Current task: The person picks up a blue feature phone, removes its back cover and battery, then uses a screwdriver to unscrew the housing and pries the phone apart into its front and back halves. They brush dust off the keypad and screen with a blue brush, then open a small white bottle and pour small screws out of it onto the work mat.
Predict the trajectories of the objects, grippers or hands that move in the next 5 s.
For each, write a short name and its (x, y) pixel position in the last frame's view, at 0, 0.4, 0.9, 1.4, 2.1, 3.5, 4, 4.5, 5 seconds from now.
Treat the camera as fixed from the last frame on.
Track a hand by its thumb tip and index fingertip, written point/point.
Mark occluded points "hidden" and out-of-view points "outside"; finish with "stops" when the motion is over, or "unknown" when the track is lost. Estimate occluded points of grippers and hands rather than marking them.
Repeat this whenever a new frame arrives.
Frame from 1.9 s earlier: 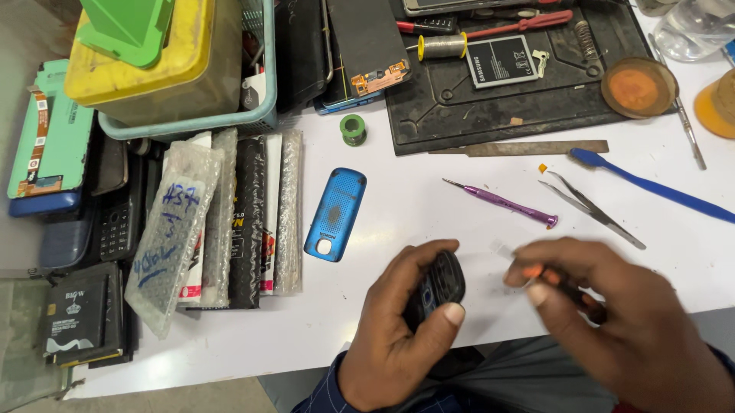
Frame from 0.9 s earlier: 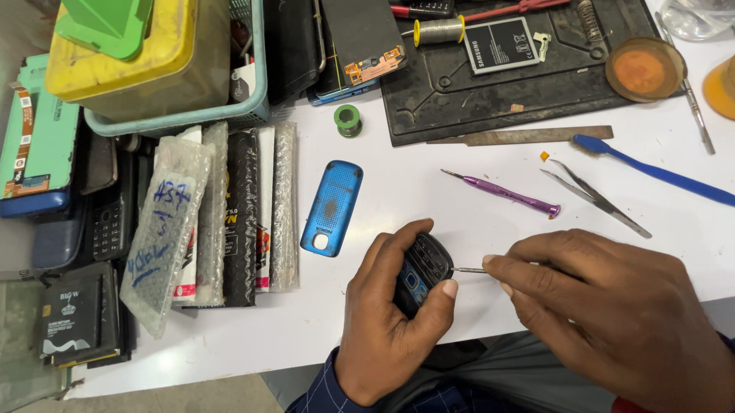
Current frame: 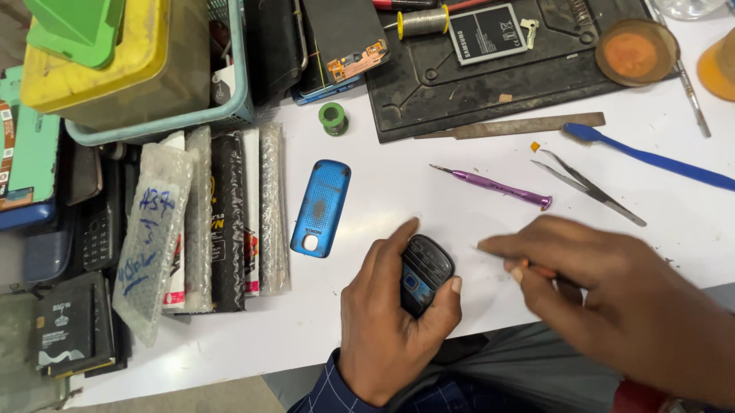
feature phone body: (425, 273) (421, 273) (428, 274) (434, 273) (435, 273) (405, 270) (400, 269) (390, 267) (377, 258)
black phone front cover with keypad: (424, 273) (419, 273) (427, 274) (433, 273) (434, 273) (401, 270) (397, 269) (387, 267) (373, 256)
orange and black screwdriver: (540, 270) (472, 271) (464, 268) hidden hidden (489, 280) (492, 327) (486, 330) (479, 329)
left hand: (453, 279)/(408, 218) (448, 280)/(414, 225) (454, 279)/(420, 227) (456, 282)/(423, 226) (459, 284)/(425, 227) (393, 238)/(415, 203) (390, 237)/(403, 203) (388, 239)/(376, 197) (396, 241)/(382, 205)
right hand: (513, 277)/(480, 249) (494, 289)/(463, 263) (505, 302)/(473, 256) (507, 306)/(472, 257) (499, 292)/(469, 254) (497, 299)/(484, 270) (494, 344)/(478, 308) stops

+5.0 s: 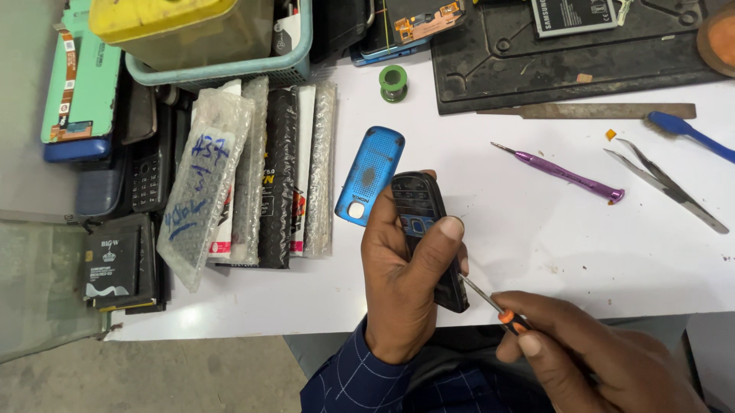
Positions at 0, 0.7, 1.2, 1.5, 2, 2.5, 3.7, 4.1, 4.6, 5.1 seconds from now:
feature phone body: (427, 235) (422, 240) (427, 239) (425, 234) (427, 233) (432, 228) (444, 237) (442, 235) (449, 229) (490, 232)
black phone front cover with keypad: (424, 233) (420, 240) (426, 239) (424, 234) (424, 233) (431, 227) (444, 237) (442, 235) (441, 226) (485, 232)
orange and black screwdriver: (516, 324) (514, 322) (483, 292) (514, 307) (482, 273) (504, 301) (506, 316) (523, 315) (580, 165) (580, 165)
left hand: (454, 219)/(436, 182) (469, 239)/(430, 200) (471, 240)/(432, 200) (471, 246)/(432, 201) (462, 251)/(428, 188) (466, 266)/(425, 169) (465, 292)/(430, 179) (461, 282)/(431, 176) (466, 268)/(445, 173) (478, 273)/(443, 150)
right hand: (531, 342)/(514, 306) (533, 332)/(508, 314) (531, 346)/(500, 296) (523, 323)/(499, 296) (515, 302)/(489, 266) (515, 315)/(490, 289) (520, 326)/(489, 308) (511, 317)/(493, 281) (504, 233)/(508, 191) (515, 279)/(471, 255)

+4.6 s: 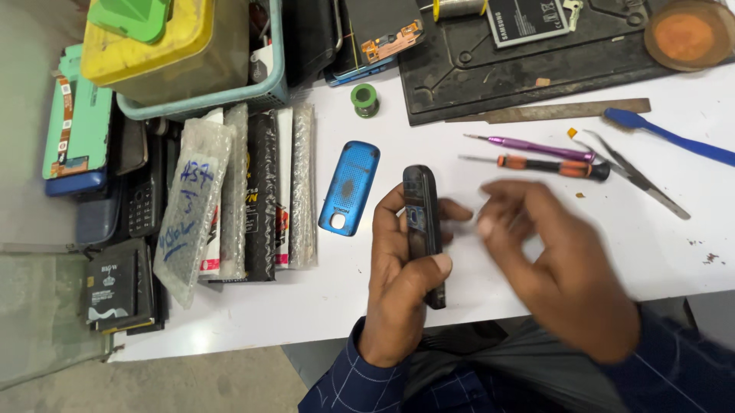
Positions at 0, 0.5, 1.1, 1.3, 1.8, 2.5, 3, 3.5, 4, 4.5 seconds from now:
feature phone body: (425, 233) (464, 233) (468, 233) (469, 234) (474, 242) (464, 253) (465, 251) (469, 261) (468, 267) (478, 260)
black phone front cover with keypad: (418, 231) (460, 233) (464, 235) (464, 235) (470, 244) (458, 255) (457, 253) (460, 265) (460, 273) (472, 266)
left hand: (441, 269)/(420, 181) (453, 272)/(412, 160) (467, 272)/(434, 171) (487, 278)/(437, 176) (487, 277)/(447, 183) (441, 244)/(438, 199) (417, 230)/(435, 202) (411, 228)/(426, 215) (407, 223)/(427, 221) (410, 205)/(434, 213)
right hand: (479, 233)/(481, 194) (491, 276)/(454, 257) (497, 275)/(461, 251) (501, 272)/(461, 253) (501, 279)/(472, 254) (480, 290)/(468, 261) (475, 286)/(473, 255) (475, 297)/(478, 257) (480, 306)/(485, 253) (502, 299)/(487, 257)

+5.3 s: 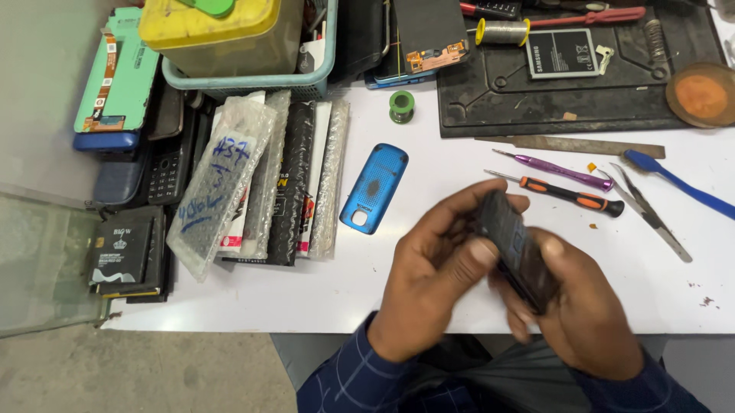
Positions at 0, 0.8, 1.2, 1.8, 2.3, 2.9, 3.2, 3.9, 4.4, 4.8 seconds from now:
feature phone body: (514, 249) (511, 268) (503, 273) (494, 255) (488, 154) (482, 173) (485, 156) (480, 145) stops
black phone front cover with keypad: (519, 247) (522, 266) (515, 271) (507, 253) (494, 154) (485, 173) (489, 155) (486, 143) stops
left hand: (495, 248)/(501, 185) (476, 251)/(505, 229) (466, 248)/(491, 234) (471, 248)/(489, 219) (460, 127)/(492, 99) (461, 145)/(490, 120) (502, 177)/(503, 101) (469, 140)/(459, 59) (476, 142)/(471, 67) (489, 160)/(468, 71)
right hand: (563, 238)/(493, 257) (547, 300)/(500, 222) (532, 307)/(499, 225) (512, 289)/(501, 216) (489, 184)/(491, 170) (469, 201)/(479, 174) (473, 201)/(485, 165) (483, 218)/(490, 130) (520, 145)/(479, 180) (517, 153)/(481, 188)

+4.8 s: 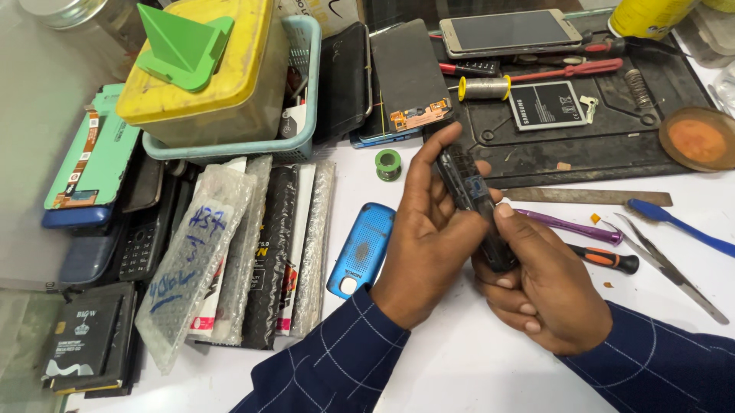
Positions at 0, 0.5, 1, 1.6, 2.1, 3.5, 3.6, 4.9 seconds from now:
feature phone body: (473, 204) (479, 207) (474, 250) (477, 243) (460, 238) (424, 198) (453, 211) (502, 263)
black phone front cover with keypad: (480, 201) (485, 206) (481, 250) (484, 267) (489, 260) (520, 152) (519, 159) (524, 178)
left hand: (483, 217)/(452, 129) (460, 164)/(465, 119) (483, 186)/(512, 218) (472, 175)/(499, 217) (457, 171)/(489, 200) (409, 135)/(448, 137) (433, 153)/(465, 147) (471, 262)/(507, 222)
right hand: (512, 207)/(479, 244) (513, 199)/(475, 240) (523, 194)/(513, 188) (518, 193)/(529, 200) (531, 194)/(534, 203) (541, 150)/(576, 165) (541, 162)/(571, 170) (542, 286)/(513, 218)

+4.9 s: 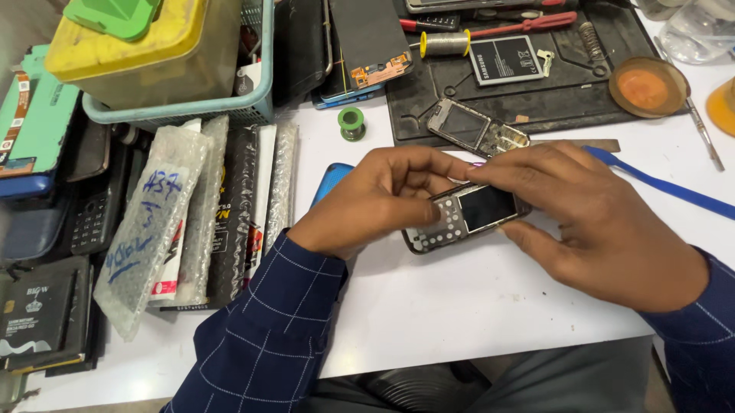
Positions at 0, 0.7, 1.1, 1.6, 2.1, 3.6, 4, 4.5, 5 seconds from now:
feature phone body: (465, 216) (459, 194) (421, 174) (417, 167) (421, 171) (421, 173) (436, 188) (437, 202) (432, 205)
blue toothbrush: (664, 186) (664, 186) (664, 186) (665, 179) (549, 111) (480, 176) (496, 167) (494, 163) (514, 148)
left hand: (436, 216)/(470, 176) (456, 220)/(463, 163) (423, 190)/(427, 138) (391, 112)/(442, 128) (374, 101)/(453, 133) (379, 110)/(460, 144) (395, 127)/(466, 134) (385, 118)/(479, 144) (386, 113)/(465, 157)
right hand: (503, 234)/(473, 169) (497, 210)/(486, 205) (529, 199)/(517, 188) (666, 191)/(668, 174) (563, 124)/(558, 106) (494, 188)/(480, 174) (492, 185)/(488, 173) (495, 177)/(495, 166) (517, 160)/(514, 150)

